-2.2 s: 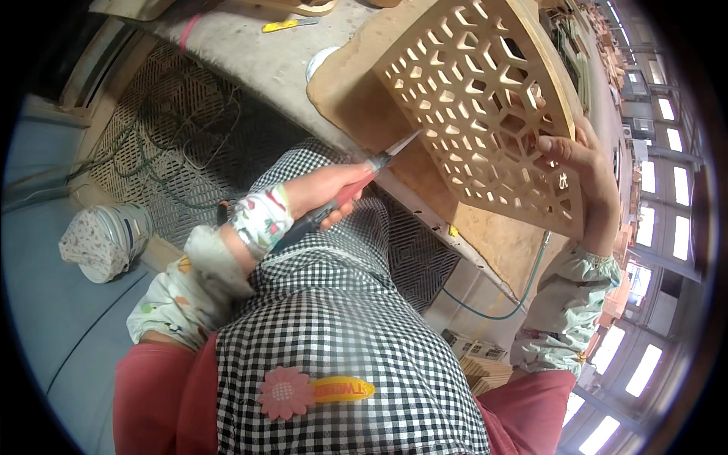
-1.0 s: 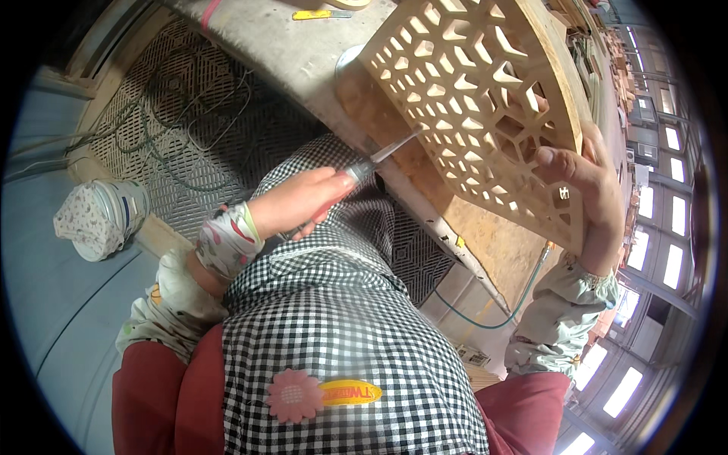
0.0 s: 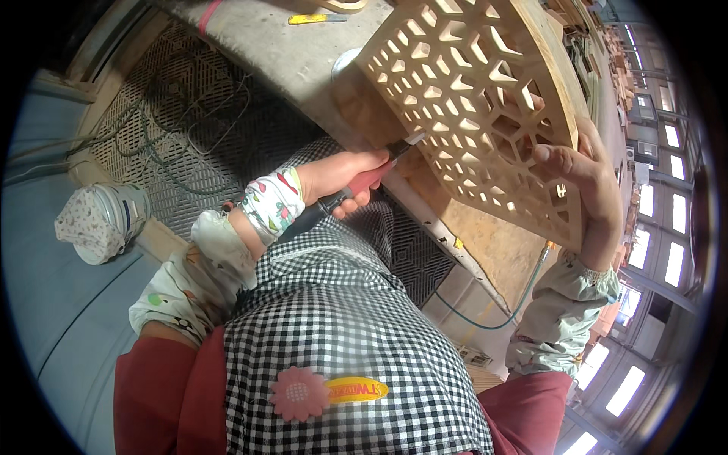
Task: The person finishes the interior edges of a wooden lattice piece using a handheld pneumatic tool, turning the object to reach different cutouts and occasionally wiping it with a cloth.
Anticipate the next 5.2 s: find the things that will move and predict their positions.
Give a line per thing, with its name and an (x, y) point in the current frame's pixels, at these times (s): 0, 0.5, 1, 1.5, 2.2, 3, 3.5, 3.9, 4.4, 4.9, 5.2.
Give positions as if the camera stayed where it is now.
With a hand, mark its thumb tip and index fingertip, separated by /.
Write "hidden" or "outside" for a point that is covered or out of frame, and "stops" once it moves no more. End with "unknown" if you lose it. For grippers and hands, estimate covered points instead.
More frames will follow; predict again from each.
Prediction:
red and black pneumatic file tool: (370, 174) (376, 161) (363, 172) (377, 169) (372, 173) (383, 167) (384, 177) (352, 202) (390, 163) (378, 177) (336, 184)
left hand: (384, 151)/(372, 188) (392, 159)/(371, 157) (370, 176)/(350, 174) (394, 164)/(382, 178) (377, 177)/(356, 177) (392, 171)/(371, 165) (395, 169)/(384, 189) (359, 196)/(349, 217) (398, 167)/(381, 164) (390, 167)/(376, 190) (343, 181)/(334, 199)
right hand: (542, 148)/(532, 121) (543, 146)/(534, 118) (538, 141)/(528, 111) (540, 134)/(530, 111) (539, 138)/(528, 118) (538, 131)/(527, 118) (540, 134)/(525, 130) (534, 132)/(527, 118) (526, 142)/(515, 124) (530, 153)/(516, 122) (534, 140)/(526, 112)

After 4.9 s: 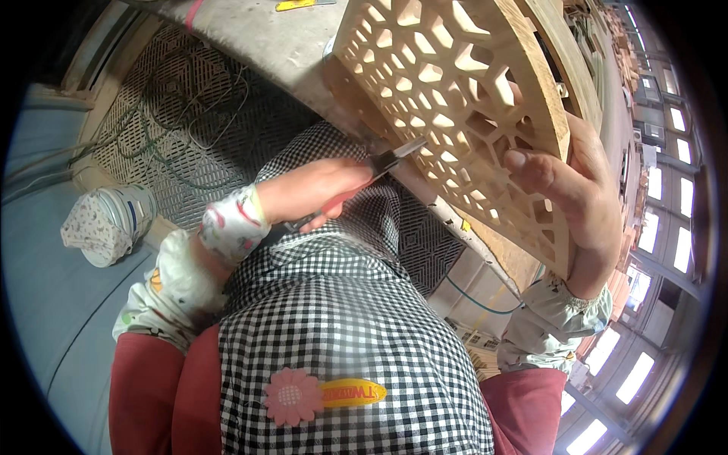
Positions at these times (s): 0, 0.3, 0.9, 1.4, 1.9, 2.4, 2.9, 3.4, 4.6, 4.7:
square wooden lattice panel: (455, 114) (462, 113) (468, 116) (464, 108) (466, 117) (468, 123) (470, 126) (479, 123) (461, 120) (463, 119)
red and black pneumatic file tool: (355, 184) (313, 192) (354, 162) (344, 167) (330, 176) (316, 206) (368, 183) (366, 179) (373, 170) (368, 174)
left hand: (367, 174)/(355, 197) (319, 188)/(312, 207) (364, 165)/(343, 162) (355, 155)/(345, 180) (340, 174)/(323, 192) (327, 213)/(309, 210) (374, 191)/(353, 185) (377, 185)/(359, 175) (386, 163)/(360, 188) (380, 170)/(359, 189)
right hand: (519, 172)/(509, 125) (526, 155)/(522, 113) (519, 158)/(516, 115) (530, 144)/(520, 126) (525, 153)/(512, 105) (530, 136)/(524, 105) (518, 132)/(509, 105) (514, 138)/(509, 106) (517, 135)/(511, 113) (518, 133)/(514, 109)

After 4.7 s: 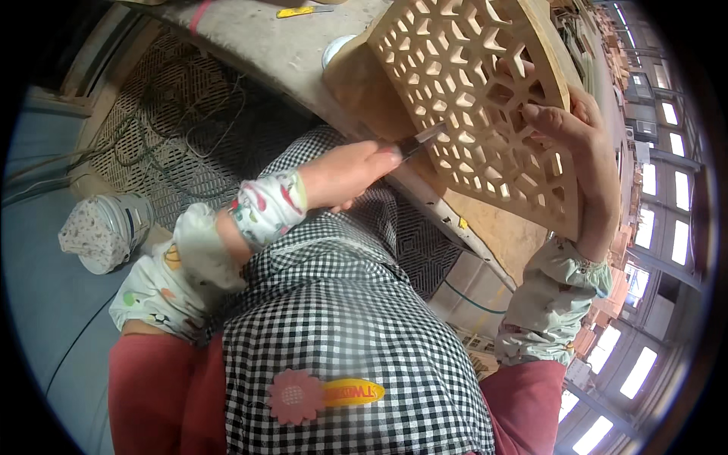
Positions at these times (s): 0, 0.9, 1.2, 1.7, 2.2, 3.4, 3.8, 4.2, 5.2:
square wooden lattice panel: (478, 100) (488, 102) (488, 101) (495, 115) (513, 134) (476, 105) (483, 103) (488, 103) (539, 145)
red and black pneumatic file tool: (382, 162) (376, 169) (363, 184) (381, 196) (392, 185) (366, 160) (376, 158) (329, 193) (324, 184)
left hand: (394, 157)/(374, 178) (395, 152)/(376, 181) (374, 163)/(365, 198) (391, 196)/(369, 207) (409, 185)/(391, 194) (378, 159)/(357, 178) (394, 156)/(375, 172) (339, 202)/(320, 199) (328, 193)/(314, 190)
right hand: (530, 108)/(521, 90) (527, 112)/(514, 90) (535, 113)/(522, 87) (534, 107)/(529, 79) (548, 115)/(519, 71) (535, 113)/(525, 80) (528, 116)/(517, 88) (528, 128)/(530, 114) (546, 248)/(548, 238)

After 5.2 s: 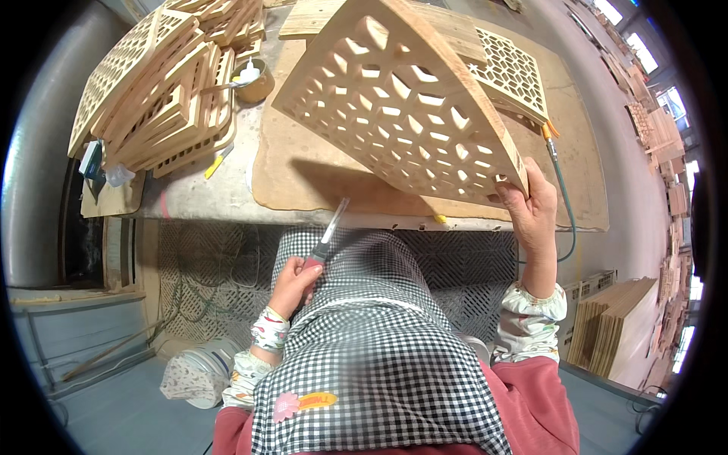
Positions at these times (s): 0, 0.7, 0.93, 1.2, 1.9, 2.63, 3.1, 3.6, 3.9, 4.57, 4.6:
square wooden lattice panel: (398, 114) (314, 147) (310, 138) (311, 148) (316, 142) (388, 116) (408, 183) (402, 170) stops
red and black pneumatic file tool: (313, 262) (313, 267) (314, 257) (330, 235) (339, 239) (316, 260) (338, 258) (353, 247) (355, 249) (339, 270) (338, 272)
folded pale blue sandpaper strip: hidden hidden hidden hidden hidden (407, 127) (443, 175) (410, 152) (460, 128) (414, 174) (412, 175)
left hand: (319, 266)/(311, 270) (315, 264)/(327, 266) (310, 248)/(329, 261) (325, 229)/(344, 243) (332, 224)/(352, 247) (322, 270)/(327, 247) (346, 266)/(347, 249) (360, 254)/(362, 241) (363, 257)/(364, 245) (348, 284)/(349, 256) (349, 286)/(351, 258)
right hand: (498, 183)/(500, 171) (412, 147)/(436, 139) (402, 130)/(430, 134) (410, 142)/(440, 147) (415, 142)/(445, 147) (475, 83)/(480, 106) (486, 160)/(479, 172) (427, 160)/(416, 143) (474, 132)/(473, 124) (427, 195)/(431, 184) (426, 194)/(428, 184)

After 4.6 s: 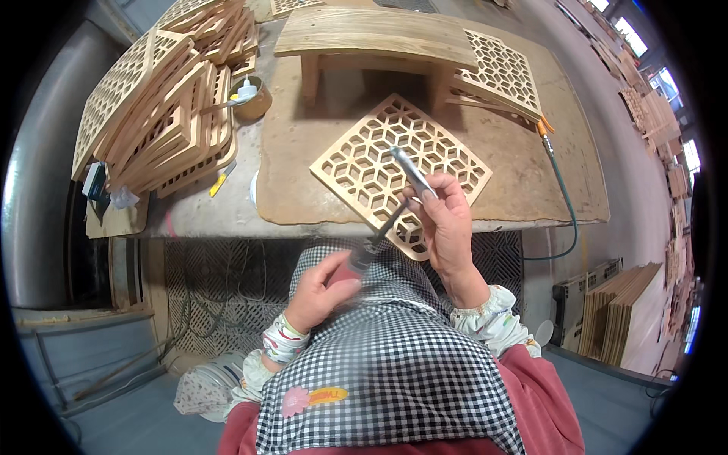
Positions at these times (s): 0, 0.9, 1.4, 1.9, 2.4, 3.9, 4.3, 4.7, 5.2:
red and black pneumatic file tool: (346, 272) (339, 265) (332, 259) (346, 265) (346, 280) (341, 269) (351, 280) (341, 264) (345, 267)
folded pale blue sandpaper strip: (413, 173) (378, 226) (361, 251) (371, 241) (401, 186) (395, 182) (371, 204) (368, 201) (382, 202)
left hand: (358, 285)/(358, 258) (356, 280)/(340, 245) (349, 275)/(334, 247) (363, 277)/(342, 249) (363, 297)/(354, 263) (355, 286)/(353, 257) (361, 296)/(364, 269) (354, 270)/(335, 241) (356, 274)/(320, 233)
right hand: (427, 190)/(429, 181) (370, 246)/(357, 211) (366, 253)/(359, 214) (368, 246)/(359, 234) (402, 191)/(401, 185) (392, 188)/(388, 176) (372, 213)/(373, 209) (373, 216)/(364, 210) (386, 214)/(377, 209)

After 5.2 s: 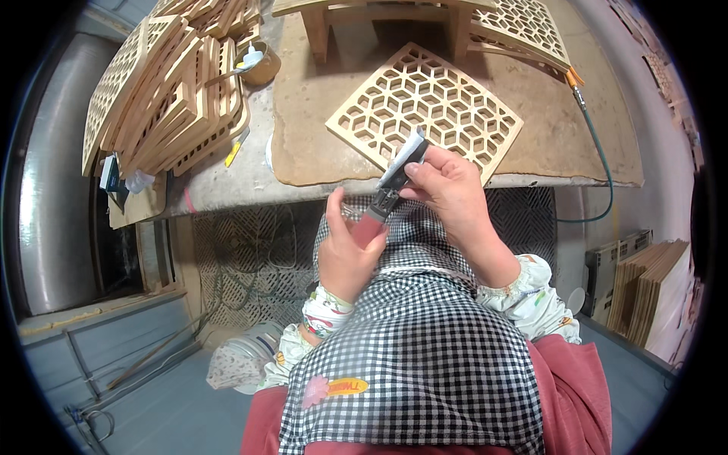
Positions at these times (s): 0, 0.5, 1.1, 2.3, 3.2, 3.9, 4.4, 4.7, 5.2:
red and black pneumatic file tool: (367, 227) (367, 228) (366, 228) (367, 224) (376, 210) (415, 177) (407, 177) stops
folded pale blue sandpaper strip: (404, 154) (408, 152) (405, 151) (400, 155) (423, 137) (434, 111) (426, 117) stops
left hand: (380, 235)/(338, 192) (382, 233)/(347, 190) (384, 236)/(348, 192) (379, 227)/(330, 186) (387, 226)/(362, 189) (413, 189)/(400, 173) (243, 59)/(243, 55) (254, 65)/(245, 64) (250, 62)/(238, 62)
right hand: (408, 166)/(398, 161) (417, 163)/(398, 149) (409, 160)/(395, 142) (400, 151)/(390, 146) (412, 130)/(412, 131) (433, 105)/(427, 106) (425, 115)/(424, 117) stops

